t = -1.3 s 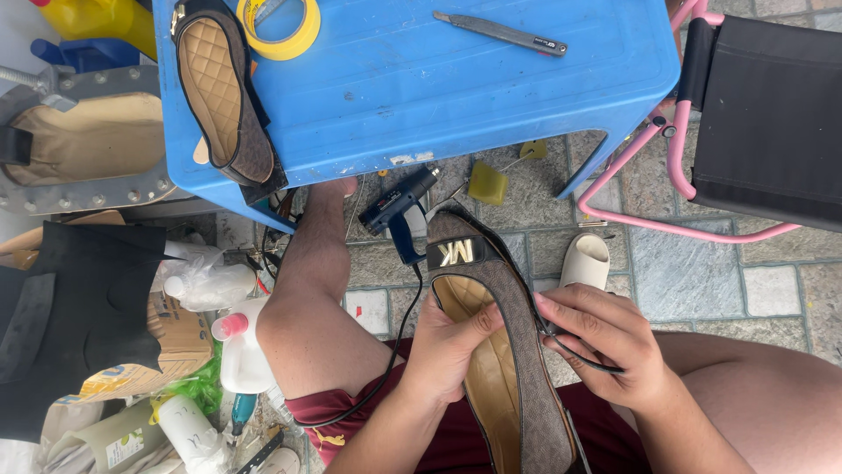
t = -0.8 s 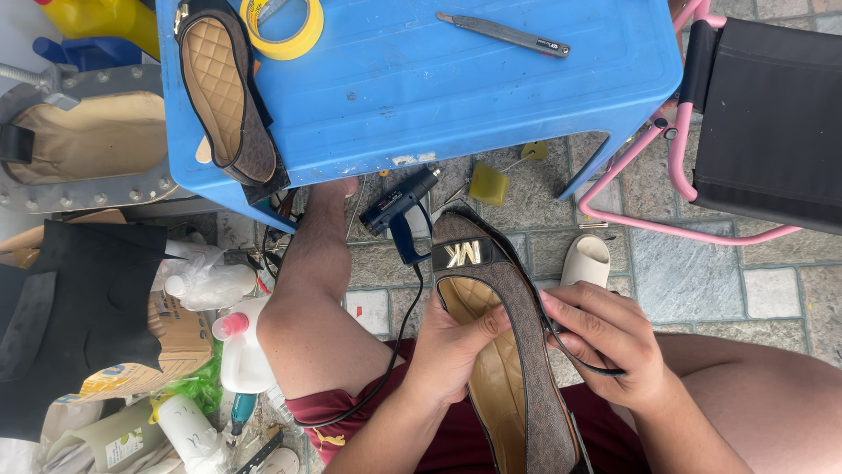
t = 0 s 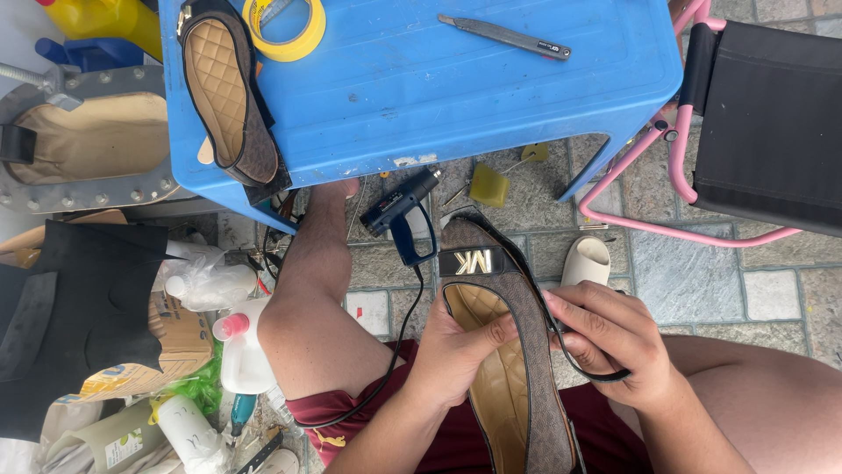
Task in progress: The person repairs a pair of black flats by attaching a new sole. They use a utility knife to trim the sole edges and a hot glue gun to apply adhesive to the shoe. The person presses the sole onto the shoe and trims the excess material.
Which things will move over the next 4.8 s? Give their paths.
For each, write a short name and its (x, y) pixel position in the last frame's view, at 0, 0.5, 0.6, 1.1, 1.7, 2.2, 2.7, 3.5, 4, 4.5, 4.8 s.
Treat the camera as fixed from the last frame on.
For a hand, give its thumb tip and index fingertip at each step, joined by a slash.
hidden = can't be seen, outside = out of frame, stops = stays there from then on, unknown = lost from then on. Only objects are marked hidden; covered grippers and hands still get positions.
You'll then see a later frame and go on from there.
brown flat shoe with gold MK logo and black sole: (508, 345) (508, 347) (509, 348) (510, 350) (494, 351) (499, 354) (499, 355) (496, 357) stops
left hand: (511, 319)/(497, 287) (515, 325)/(497, 287) (517, 325)/(498, 287) (521, 327)/(503, 286) (490, 303)/(473, 254) (499, 309)/(481, 258) (501, 312)/(487, 264) (504, 317)/(491, 269) (507, 322)/(493, 273) (510, 327)/(498, 277) (512, 331)/(500, 279)
right hand: (555, 340)/(543, 294) (558, 342)/(546, 292) (559, 343)/(547, 293) (562, 343)/(550, 293) (553, 347)/(539, 306) (554, 350)/(544, 305) (556, 346)/(544, 305) (552, 348)/(539, 307) (553, 348)/(539, 306) (546, 353)/(539, 306) (545, 353)/(538, 305)

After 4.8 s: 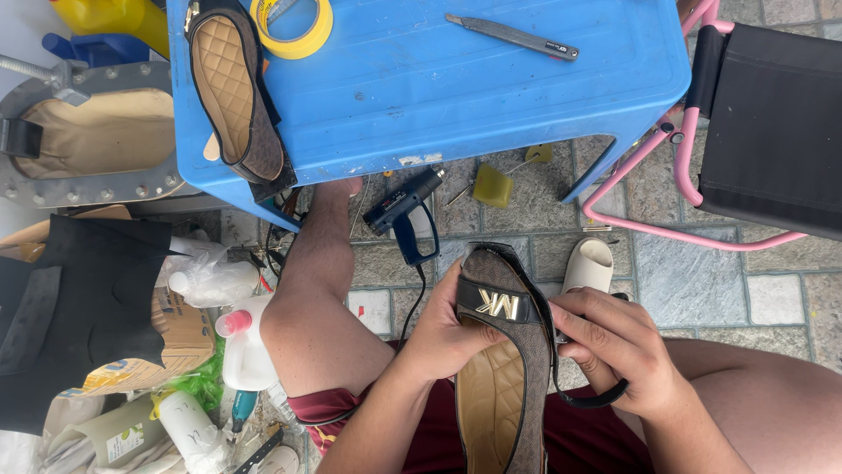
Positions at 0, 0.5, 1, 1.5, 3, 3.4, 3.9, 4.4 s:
left hand: (517, 330)/(505, 278) (519, 333)/(509, 281) (522, 339)/(514, 283) (523, 343)/(516, 286) (526, 361)/(521, 284) (526, 364)/(519, 278) (516, 358)/(516, 273) (501, 318)/(503, 281)
right hand: (551, 353)/(544, 305) (552, 352)/(548, 303) (552, 352)/(547, 303) (552, 350)/(547, 302) (559, 352)/(552, 304) (558, 353)/(553, 306) (559, 334)/(550, 292) (547, 341)/(537, 299)

